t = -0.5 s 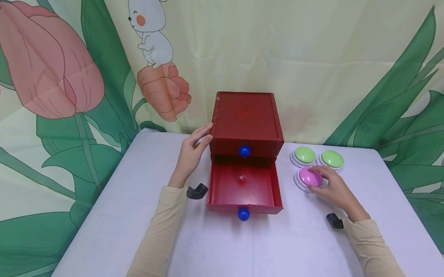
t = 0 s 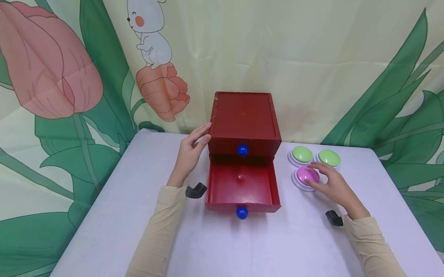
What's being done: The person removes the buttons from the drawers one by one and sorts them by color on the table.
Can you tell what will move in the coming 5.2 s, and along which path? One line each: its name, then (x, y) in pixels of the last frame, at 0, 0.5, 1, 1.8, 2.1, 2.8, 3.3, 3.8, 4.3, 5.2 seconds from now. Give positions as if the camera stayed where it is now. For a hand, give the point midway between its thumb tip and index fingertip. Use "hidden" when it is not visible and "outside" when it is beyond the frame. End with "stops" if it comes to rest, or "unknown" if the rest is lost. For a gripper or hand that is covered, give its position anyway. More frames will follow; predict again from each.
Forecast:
right hand: (310, 176) (305, 174) (298, 176) (290, 184) (284, 189) (270, 202) (261, 213) (253, 221) (251, 222) (243, 221)

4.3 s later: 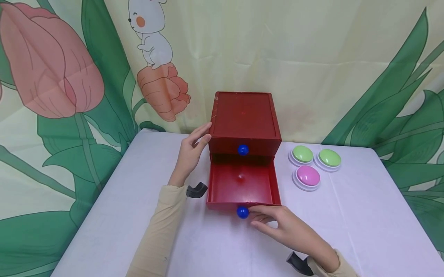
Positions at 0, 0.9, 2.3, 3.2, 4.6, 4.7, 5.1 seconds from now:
red drawer with blue knob: (243, 184) (243, 184) (243, 182) (243, 178) stops
right hand: (251, 221) (244, 220) (242, 215) (240, 206) (239, 199) stops

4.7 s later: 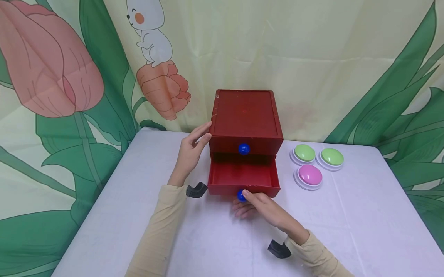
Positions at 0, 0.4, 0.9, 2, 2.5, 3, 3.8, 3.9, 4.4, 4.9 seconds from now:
red drawer with blue knob: (243, 174) (243, 174) (243, 171) (243, 166) (243, 164) (243, 161) stops
right hand: (240, 199) (239, 199) (239, 192) (239, 180) (239, 173) (239, 169) (240, 166) (242, 166) (251, 172) (246, 174)

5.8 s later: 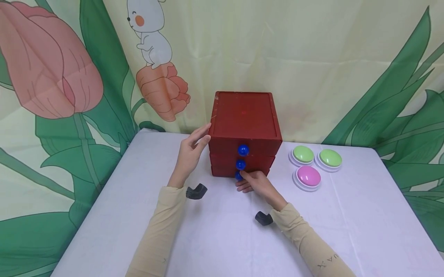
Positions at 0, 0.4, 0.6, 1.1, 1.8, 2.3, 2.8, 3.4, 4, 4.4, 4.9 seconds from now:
red drawer with blue knob: (241, 172) (240, 173) (240, 174) (240, 176) (240, 179) (240, 182) (241, 185) (241, 187) stops
right hand: (241, 178) (240, 180) (240, 181) (241, 186) (240, 194) (240, 200) (241, 205) (241, 211) (240, 215) stops

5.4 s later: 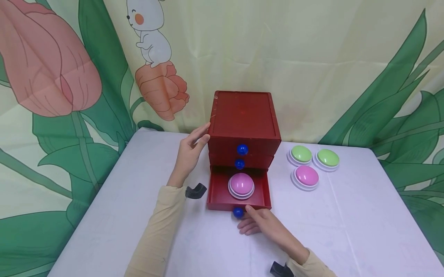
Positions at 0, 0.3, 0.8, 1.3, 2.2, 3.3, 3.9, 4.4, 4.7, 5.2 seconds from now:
pink push button: (241, 185) (241, 185) (241, 185) (241, 185) (243, 185) (242, 184) (243, 186) (250, 187) (256, 187) (273, 185)
right hand: (245, 215) (248, 212) (252, 205) (253, 193) (245, 184) (241, 185) (243, 187) (250, 188) (257, 188) (272, 185)

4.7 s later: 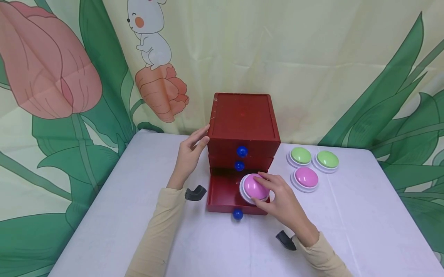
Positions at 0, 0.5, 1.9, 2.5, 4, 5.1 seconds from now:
pink push button: (255, 188) (269, 185) (310, 178) (323, 177) (335, 182) (334, 183)
right hand: (256, 190) (272, 186) (313, 179) (327, 175) (339, 179) (337, 180)

